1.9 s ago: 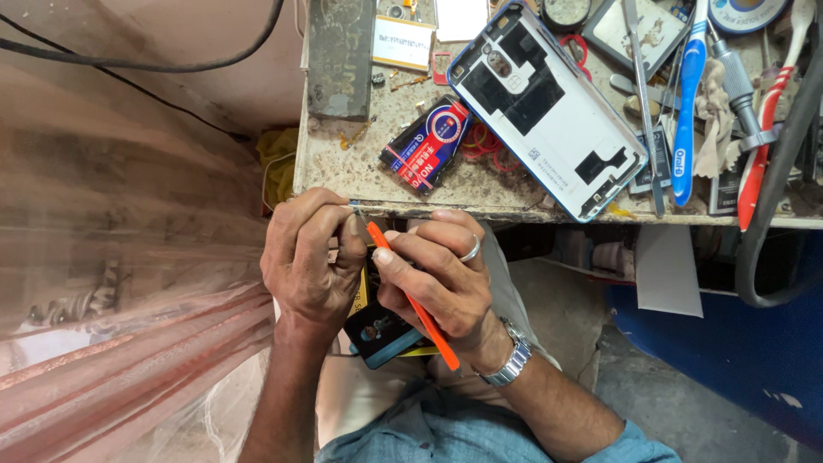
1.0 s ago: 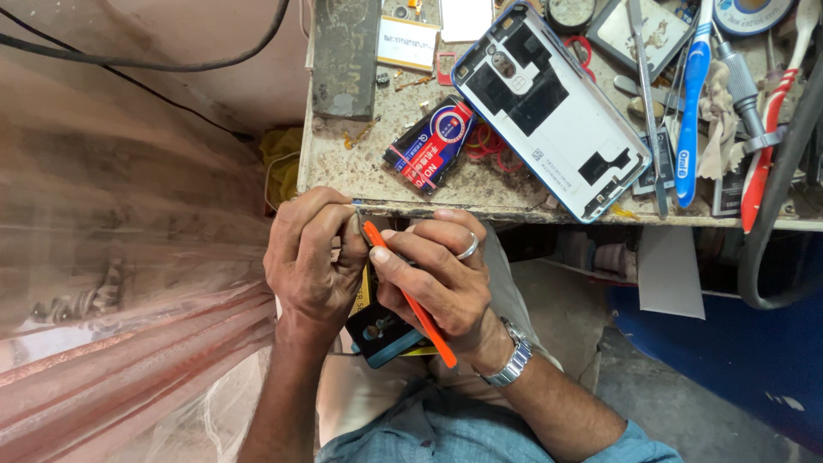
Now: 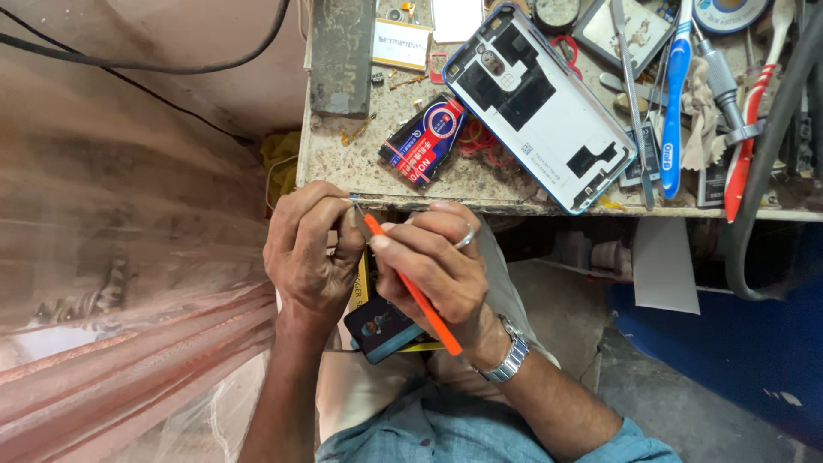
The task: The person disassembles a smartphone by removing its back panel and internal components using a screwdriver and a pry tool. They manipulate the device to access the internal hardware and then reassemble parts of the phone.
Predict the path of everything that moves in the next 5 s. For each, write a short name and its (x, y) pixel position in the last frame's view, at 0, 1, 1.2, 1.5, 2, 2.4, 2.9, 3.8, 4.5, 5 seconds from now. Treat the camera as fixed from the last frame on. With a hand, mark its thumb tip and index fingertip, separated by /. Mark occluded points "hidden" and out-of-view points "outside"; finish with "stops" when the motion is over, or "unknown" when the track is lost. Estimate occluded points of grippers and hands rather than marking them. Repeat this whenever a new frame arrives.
orange utility knife: (411, 286) (476, 284) (466, 303) (451, 316) (449, 292) (444, 280) (423, 276) (421, 282) (426, 278) (415, 283)
tiny blue phone side button: (355, 197) (394, 255) (389, 260) (378, 268) (375, 260) (359, 220) (358, 198) (356, 202) (356, 195) (357, 204)
left hand: (356, 205)/(344, 200) (388, 273)/(382, 259) (385, 275)/(376, 260) (373, 273)/(362, 263) (370, 265)/(360, 257) (355, 225)/(342, 220) (360, 204)/(348, 196) (353, 209)/(340, 200) (351, 210)/(345, 193) (362, 210)/(349, 204)
right hand: (381, 248)/(381, 239) (406, 261)/(433, 234) (400, 273)/(425, 250) (401, 288)/(410, 263) (384, 266)/(407, 244) (397, 258)/(404, 224) (393, 245)/(396, 224) (391, 250)/(391, 234) (390, 248)/(394, 227) (386, 251)/(384, 240)

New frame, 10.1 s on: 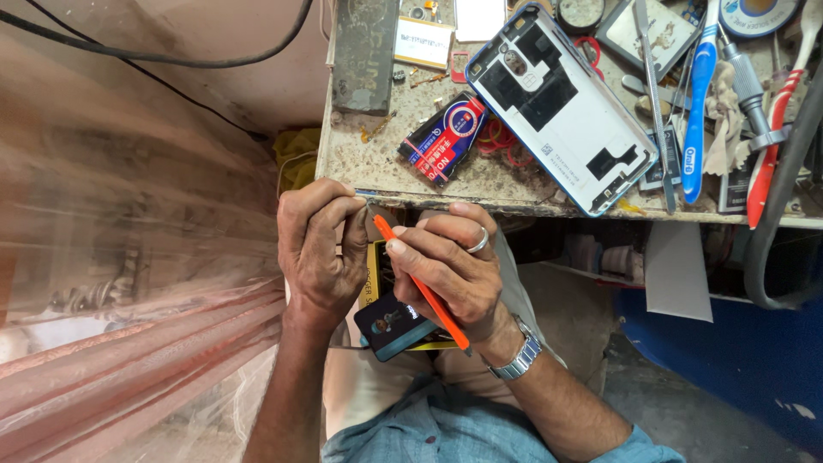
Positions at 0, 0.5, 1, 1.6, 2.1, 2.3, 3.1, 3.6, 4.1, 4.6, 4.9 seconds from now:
orange utility knife: (420, 283) (413, 286) (421, 287) (431, 287) (475, 277) (483, 272) (480, 297) (464, 310) (461, 296) (462, 278) (459, 281)
tiny blue phone side button: (368, 199) (367, 199) (369, 199) (371, 201) (406, 259) (410, 260) (407, 264) (391, 266) (390, 265) (360, 216) (366, 197)
left hand: (368, 204)/(358, 198) (370, 205)/(360, 199) (368, 205)/(359, 198) (371, 206)/(359, 201) (401, 268)/(393, 261) (404, 273)/(399, 263) (405, 279)/(397, 266) (380, 273)/(379, 264) (384, 273)/(377, 262) (356, 224)/(349, 220) (369, 203)/(358, 200)
right hand: (397, 251)/(391, 245) (393, 256)/(386, 248) (398, 255)/(390, 246) (403, 253)/(404, 245) (418, 271)/(422, 239) (432, 280)/(431, 233) (422, 279)/(439, 249) (414, 286)/(426, 254) (405, 276)/(422, 247) (417, 253)/(425, 216) (425, 250)/(434, 217)

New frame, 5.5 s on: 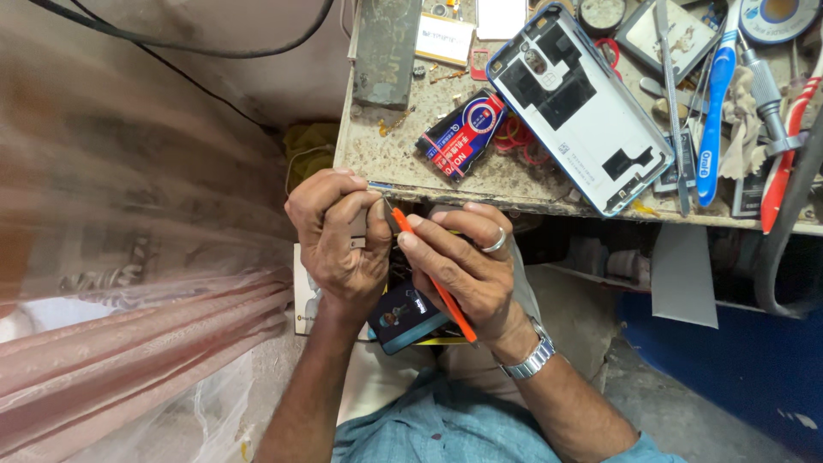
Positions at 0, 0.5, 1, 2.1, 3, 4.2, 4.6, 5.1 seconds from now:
orange utility knife: (432, 274) (424, 274) (429, 276) (498, 283) (417, 170) stops
white and blue phone back panel: (579, 111) (579, 111) (579, 111) (579, 111) (579, 111) (579, 111) (602, 124) (551, 274)
tiny blue phone side button: (382, 192) (381, 190) (385, 189) (370, 215) (396, 322) hidden hidden hidden
left hand: (383, 197)/(375, 195) (385, 198)/(377, 196) (381, 197)/(376, 194) (364, 219)/(359, 212) (389, 330)/(381, 326) (565, 95)/(545, 50) (569, 49)/(542, 31) (481, 271)/(482, 185)
right hand: (410, 244)/(401, 236) (407, 250)/(396, 236) (411, 255)/(399, 237) (452, 251)/(461, 233) (419, 320)/(415, 304) (622, 343)/(612, 334) (639, 337)/(628, 327) (671, 339)/(669, 334)

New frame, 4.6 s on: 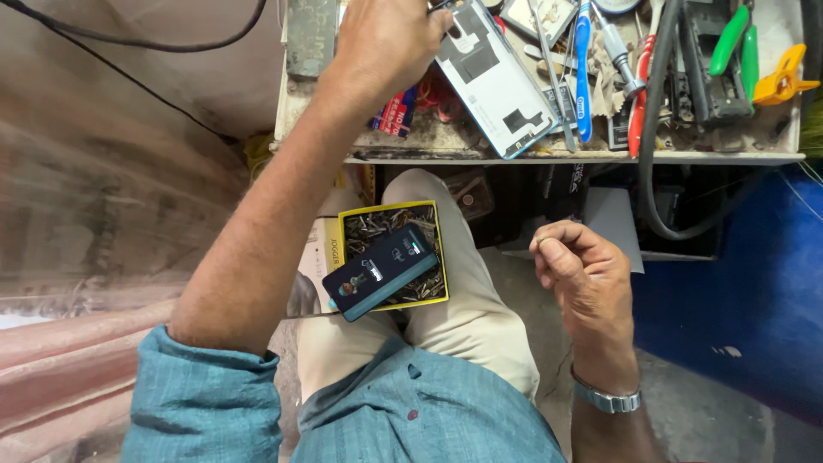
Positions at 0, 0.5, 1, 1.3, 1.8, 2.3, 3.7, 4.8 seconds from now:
white and blue phone back panel: (492, 77) (459, 189) (444, 287) (448, 294) (450, 296) (447, 296) (309, 287) (282, 286)
black smartphone body: (381, 271) (381, 271) (381, 271) (381, 271) (381, 271) (381, 271) (396, 254) (396, 255)
left hand: (453, 15)/(432, 5) (395, 183)/(391, 118) (397, 299)/(382, 237) (404, 312)/(387, 245) (402, 320)/(387, 249) (397, 313)/(386, 247) (242, 324)/(236, 271) (217, 330)/(211, 293)
right hand: (548, 246)/(540, 243) (556, 220)/(557, 220) (447, 265)/(451, 254) (439, 265)/(446, 258) (437, 265)/(444, 251) (434, 270)/(438, 255) (419, 278)/(409, 243) (419, 254)/(384, 247)

